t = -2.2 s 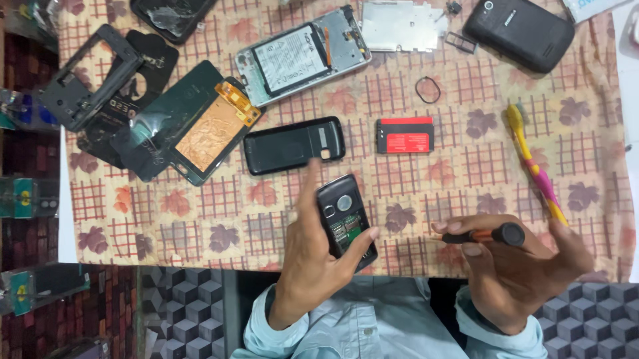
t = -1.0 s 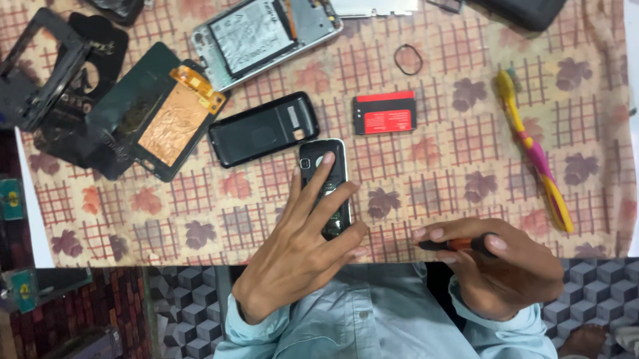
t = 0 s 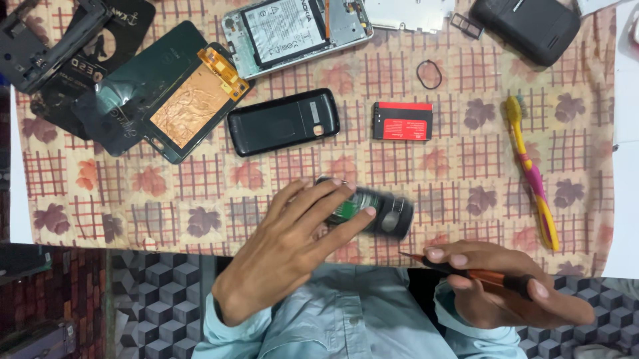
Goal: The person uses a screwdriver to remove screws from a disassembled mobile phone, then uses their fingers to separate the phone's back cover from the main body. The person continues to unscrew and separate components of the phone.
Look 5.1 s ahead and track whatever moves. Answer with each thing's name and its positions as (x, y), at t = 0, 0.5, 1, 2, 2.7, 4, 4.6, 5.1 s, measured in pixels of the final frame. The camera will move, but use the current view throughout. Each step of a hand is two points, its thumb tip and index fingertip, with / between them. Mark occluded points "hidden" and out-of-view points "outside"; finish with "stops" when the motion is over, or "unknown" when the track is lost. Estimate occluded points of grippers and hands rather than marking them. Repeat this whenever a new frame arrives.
black keypad phone with exposed circuit board: (363, 208) (349, 222) (357, 218) (368, 226) (367, 226) (365, 226) (368, 225) (369, 222)
orange and black screwdriver: (471, 273) (485, 274) (476, 236) (464, 259) (438, 224) (431, 212) (434, 205) (438, 203)
left hand: (314, 238)/(368, 210) (388, 245)/(336, 170) (382, 243)/(365, 188) (373, 254)/(392, 210) (376, 255)/(386, 205) (368, 247)/(384, 204) (371, 257)/(386, 206) (374, 255)/(386, 202)
right hand: (539, 285)/(475, 270) (536, 278)/(472, 262) (481, 245)/(549, 238) (440, 258)/(473, 246) (418, 217)/(463, 219) (433, 231)/(452, 210) (417, 214)/(474, 186) (430, 204)/(473, 183)

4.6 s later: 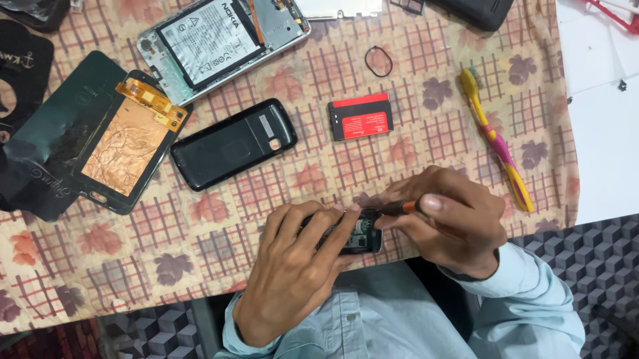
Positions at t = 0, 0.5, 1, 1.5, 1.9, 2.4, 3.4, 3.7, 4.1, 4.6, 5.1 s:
black keypad phone with exposed circuit board: (339, 232) (339, 230) (339, 229) (338, 228) (339, 228) (339, 228) (342, 230) (337, 228) (327, 234) (318, 242) (311, 244)
orange and black screwdriver: (397, 207) (412, 205) (411, 210) (419, 200) (420, 201) (446, 197) (418, 214) (462, 204) (391, 288) (306, 288) (383, 252)
left hand: (349, 263)/(353, 210) (352, 261)/(352, 207) (350, 260)/(351, 207) (353, 259)/(351, 208) (353, 260)/(352, 206) (354, 260)/(352, 207) (352, 258)/(353, 206) (350, 259)/(349, 203) (298, 278)/(281, 217) (271, 276)/(269, 227) (283, 286)/(267, 229)
right hand: (384, 215)/(433, 186) (395, 202)/(431, 183) (395, 220)/(408, 206) (399, 220)/(426, 183) (410, 209)/(431, 186) (424, 203)/(465, 178) (409, 210)/(426, 211) (429, 205)/(494, 183) (394, 268)/(376, 254) (345, 280)/(330, 254) (418, 235)/(417, 213)

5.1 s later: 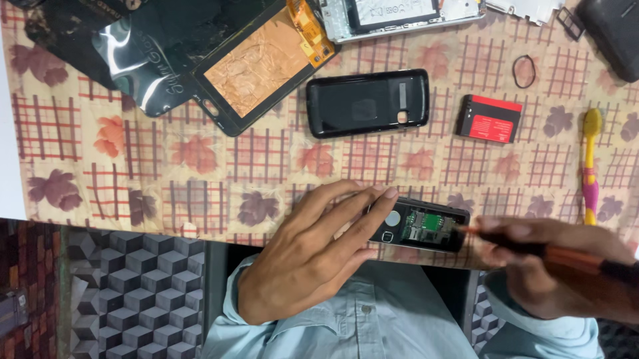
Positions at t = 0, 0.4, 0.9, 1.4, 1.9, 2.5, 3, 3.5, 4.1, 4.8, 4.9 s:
black keypad phone with exposed circuit board: (417, 223) (419, 222) (420, 224) (420, 224) (416, 219) (436, 197) (431, 201) (430, 198) (446, 205) (469, 207) (463, 200)
orange and black screwdriver: (544, 250) (550, 172) (504, 178) stops
black phone back cover with camera cutout: (367, 103) (367, 103) (367, 103) (367, 103) (367, 103) (354, 92) (357, 110) (360, 103) stops
left hand: (372, 257)/(391, 193) (380, 258)/(388, 198) (383, 263)/(376, 201) (323, 214)/(319, 169) (326, 214)/(324, 168) (324, 161)/(345, 116) (313, 167)/(337, 140) (357, 186)/(370, 161) (422, 235)/(434, 213) (447, 236)/(438, 221) (444, 230)/(437, 216)
right hand: (512, 247)/(517, 226) (518, 195)/(581, 164) (503, 189)/(543, 165) (435, 272)/(444, 228) (433, 243)/(434, 215) (460, 216)/(468, 189) (445, 229)/(460, 206) (450, 230)/(462, 205) (454, 233)/(481, 223) (477, 236)/(517, 162) (470, 227)/(505, 157)

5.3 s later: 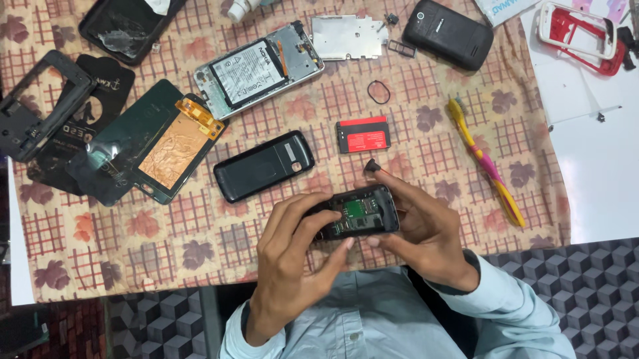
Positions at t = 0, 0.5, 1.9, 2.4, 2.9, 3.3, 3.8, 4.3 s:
black keypad phone with exposed circuit board: (351, 213) (352, 228) (307, 222) (300, 223) (298, 227) (297, 227) (300, 229) (305, 236)
left hand: (346, 242)/(333, 212) (344, 245)/(336, 203) (314, 241)/(278, 188) (298, 239)/(272, 183) (292, 238)/(271, 186) (283, 245)/(272, 189) (285, 249)/(272, 195) (288, 268)/(279, 207)
right hand: (372, 238)/(380, 173) (368, 242)/(374, 193) (333, 250)/(312, 207) (323, 253)/(308, 209) (320, 254)/(305, 211) (316, 259)/(300, 215) (318, 262)/(303, 217) (320, 266)/(311, 212)

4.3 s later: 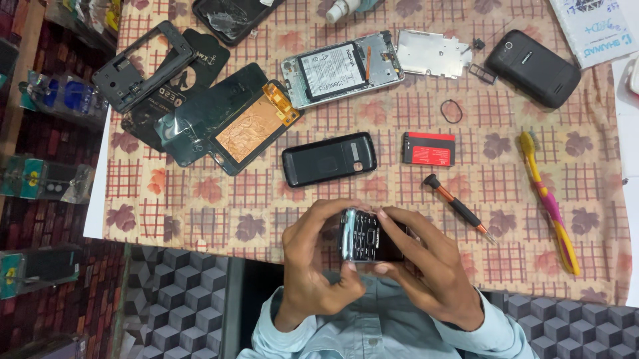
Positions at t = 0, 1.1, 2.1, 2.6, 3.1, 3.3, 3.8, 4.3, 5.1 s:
black keypad phone with exposed circuit board: (371, 236) (423, 256) (443, 225) (416, 225) (407, 223) (406, 225) (409, 235) (417, 246) (436, 248)
left hand: (350, 263)/(356, 203) (440, 273)/(415, 247) (416, 260)/(418, 230) (397, 259)/(395, 233) (395, 245)/(388, 237) (395, 241)/(387, 235) (401, 240)/(393, 238) (406, 248)/(400, 242) (401, 280)/(423, 236)
right hand: (374, 270)/(380, 215) (404, 264)/(392, 227) (422, 250)/(465, 174) (412, 247)/(442, 183) (401, 250)/(427, 181) (390, 262)/(424, 186) (411, 286)/(415, 195) (419, 263)/(418, 196) (432, 240)/(442, 200)

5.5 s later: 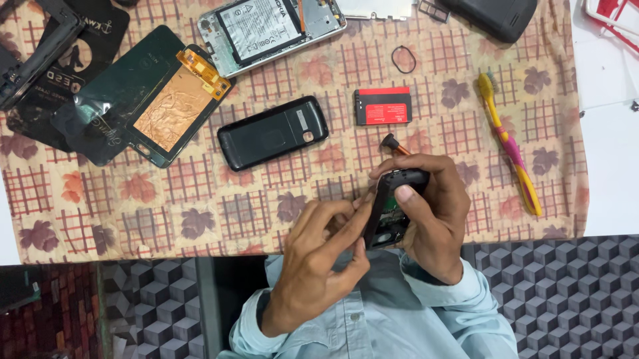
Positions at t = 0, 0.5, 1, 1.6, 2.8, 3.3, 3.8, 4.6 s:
black keypad phone with exposed circuit board: (394, 207) (398, 204) (411, 191) (402, 191) (392, 194) (350, 209) (333, 216) (334, 223)
left hand: (360, 244)/(372, 195) (361, 250)/(368, 189) (365, 256)/(371, 203) (362, 247)/(365, 204) (369, 246)/(361, 207) (318, 245)/(307, 214) (305, 241)/(303, 213) (300, 239)/(296, 227)
right hand: (403, 191)/(404, 163) (412, 173)/(414, 155) (445, 160)/(444, 130) (434, 156)/(433, 129) (428, 167)/(437, 135) (352, 207)/(372, 152) (316, 246)/(331, 181) (327, 249)/(331, 199)

